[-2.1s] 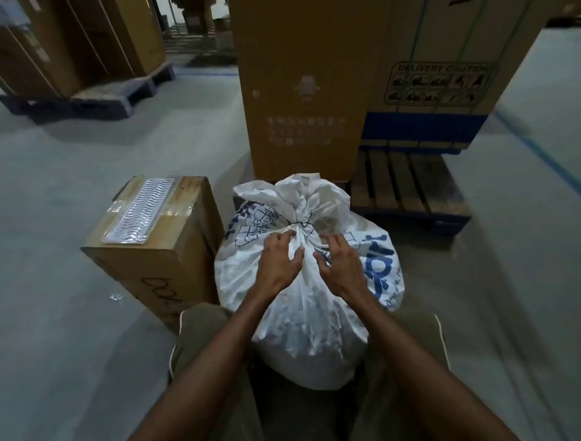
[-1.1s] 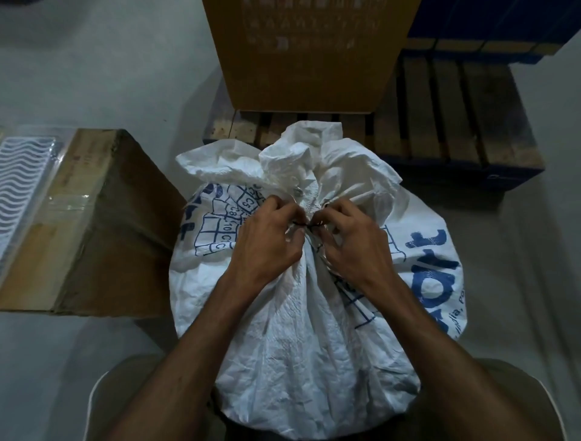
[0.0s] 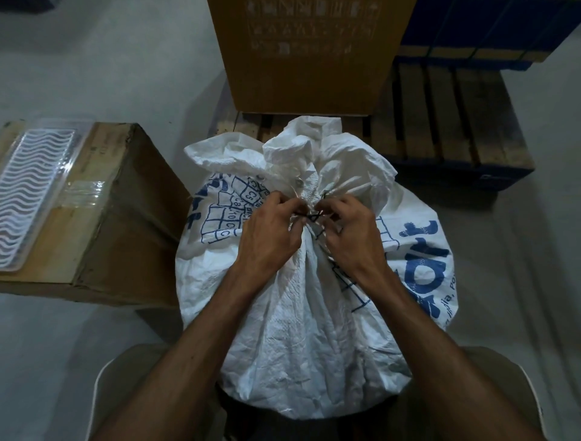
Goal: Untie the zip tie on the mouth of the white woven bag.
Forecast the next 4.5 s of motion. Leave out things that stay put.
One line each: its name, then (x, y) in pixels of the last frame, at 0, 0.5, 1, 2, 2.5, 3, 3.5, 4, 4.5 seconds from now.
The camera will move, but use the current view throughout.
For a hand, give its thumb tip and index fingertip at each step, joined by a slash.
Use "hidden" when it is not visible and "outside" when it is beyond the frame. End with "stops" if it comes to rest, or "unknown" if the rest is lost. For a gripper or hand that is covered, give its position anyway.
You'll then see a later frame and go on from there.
right hand: (323, 218)/(316, 205) (320, 218)/(321, 210) (320, 209)/(326, 200) (325, 205)/(339, 187) (324, 209)/(335, 191) (337, 220)/(332, 207) (317, 216)/(313, 205) stops

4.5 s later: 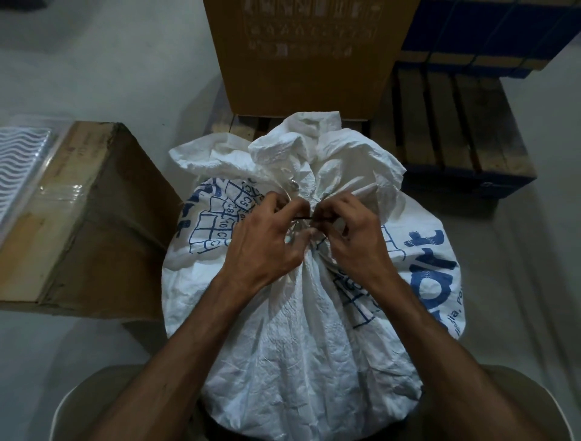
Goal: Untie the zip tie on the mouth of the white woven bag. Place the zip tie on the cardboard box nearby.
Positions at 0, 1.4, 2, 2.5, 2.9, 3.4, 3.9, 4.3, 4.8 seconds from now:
white woven bag with blue print: (309, 282) (306, 287) (306, 287) (306, 287) (306, 287) (306, 287) (306, 287) (309, 319) (315, 283)
black zip tie: (309, 218) (322, 217) (279, 195) (264, 194) (43, 195) (11, 175) outside outside outside
left hand: (314, 228)/(307, 209) (331, 226)/(336, 229) (258, 177)/(264, 172) (268, 214)/(279, 206) outside outside outside (242, 285)/(243, 275) (302, 229)/(285, 216)
right hand: (318, 223)/(316, 211) (346, 214)/(344, 206) (318, 214)/(312, 221) (284, 238)/(280, 229) (99, 277)/(93, 279) outside (41, 225)/(38, 218) (293, 271)/(289, 265) (313, 238)/(330, 224)

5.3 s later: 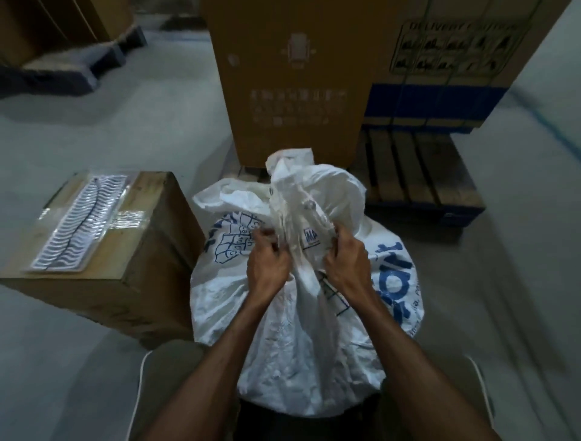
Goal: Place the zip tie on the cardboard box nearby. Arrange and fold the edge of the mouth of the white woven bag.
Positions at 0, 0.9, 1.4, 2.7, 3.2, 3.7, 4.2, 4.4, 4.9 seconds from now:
white woven bag with blue print: (306, 289) (301, 351) (302, 338) (312, 345) (309, 321) (307, 311) (309, 299) (307, 302) (307, 304)
left hand: (286, 236)/(274, 233) (236, 355)/(249, 349) (258, 261)/(254, 209) outside/(374, 421) (289, 344)/(298, 299) (275, 376)/(264, 361) (287, 234)/(279, 203) (277, 204)/(262, 183) (289, 199)/(277, 201)
right hand: (333, 245)/(333, 230) (322, 333)/(328, 301) (305, 291)/(290, 273) (331, 353)/(331, 323) (330, 329)/(325, 306) (348, 343)/(344, 323) (334, 255)/(334, 241) (343, 221)/(339, 199) (358, 211)/(347, 202)

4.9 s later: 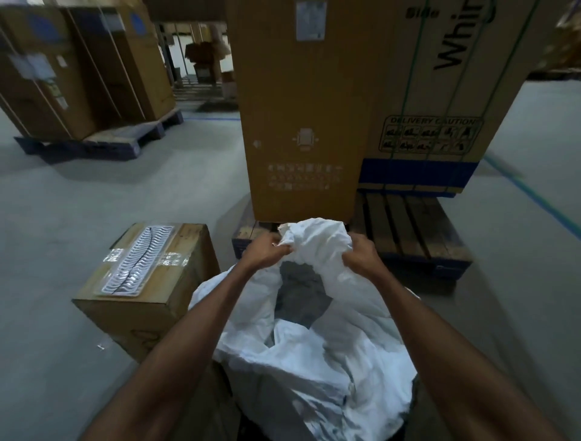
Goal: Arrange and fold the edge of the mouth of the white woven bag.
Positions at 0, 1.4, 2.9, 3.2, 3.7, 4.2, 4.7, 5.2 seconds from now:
white woven bag with blue print: (309, 332) (310, 370) (309, 335) (309, 327) (309, 329) (319, 326) (311, 326) (311, 325)
left hand: (296, 245)/(287, 246) (276, 269)/(275, 256) (300, 254)/(295, 236) (286, 235)/(286, 242) (303, 255)/(298, 233) (300, 262)/(299, 250) (309, 265)/(312, 230) (295, 270)/(295, 243)
right hand: (346, 254)/(338, 248) (317, 290)/(329, 269) (320, 239)/(325, 255) (306, 237)/(315, 231) (312, 233)/(313, 249) (299, 257)/(308, 224) (316, 269)/(316, 254) (323, 259)/(328, 248)

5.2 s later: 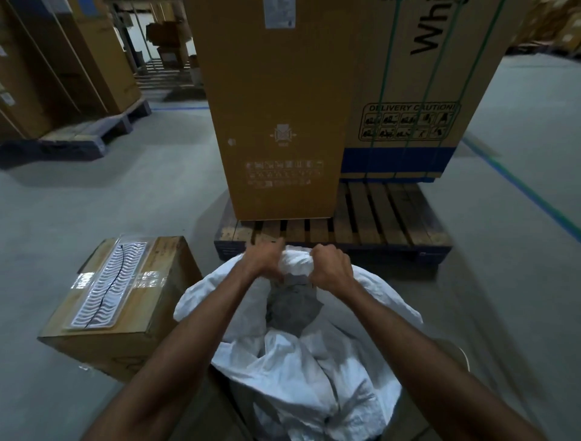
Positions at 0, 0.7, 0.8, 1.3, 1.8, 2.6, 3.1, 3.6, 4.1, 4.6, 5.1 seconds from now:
left hand: (280, 284)/(279, 253) (317, 268)/(312, 255) (313, 257)/(308, 260) (318, 256)/(316, 256) (325, 260)/(321, 262) (337, 247)/(326, 259) (351, 246)/(342, 247) (365, 247)/(352, 243) (368, 249)/(367, 231) (386, 254)/(366, 257) (383, 261)/(386, 247)
right hand: (309, 272)/(313, 259) (315, 286)/(324, 264) (313, 281)/(324, 260) (330, 251)/(331, 262) (334, 251)/(329, 264) (354, 257)/(362, 268) (359, 291)/(368, 275) (393, 286)/(393, 279) (384, 271)/(369, 261) (384, 267)/(386, 287) (391, 270)/(383, 281)

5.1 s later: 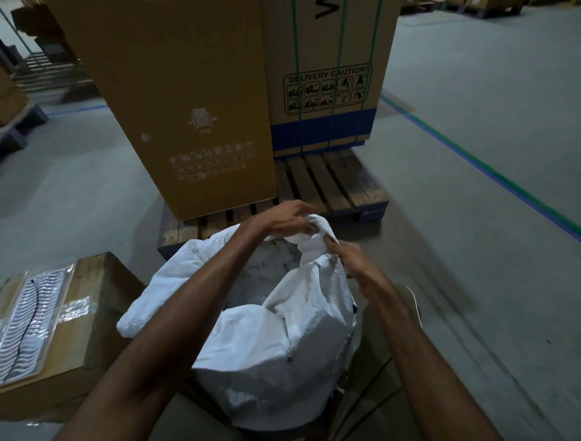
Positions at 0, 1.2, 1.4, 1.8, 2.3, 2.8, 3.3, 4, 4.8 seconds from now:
white woven bag with blue print: (254, 323) (250, 317) (248, 316) (254, 311) (249, 317) (247, 313) (243, 321) (246, 386) (253, 354)
left hand: (316, 229)/(317, 215) (248, 256)/(262, 252) (271, 282)/(255, 243) (227, 281)/(239, 274) (245, 295)/(251, 283) (253, 291)/(251, 274) (255, 320)/(272, 320) (305, 391)/(319, 393) (303, 315)/(336, 269)
right hand: (324, 236)/(320, 249) (301, 255)/(286, 238) (303, 237)/(295, 231) (303, 248)/(301, 242) (272, 274)/(274, 270) (288, 266)/(299, 250) (291, 285)/(290, 288) (338, 335)/(320, 333) (329, 303)/(324, 313)

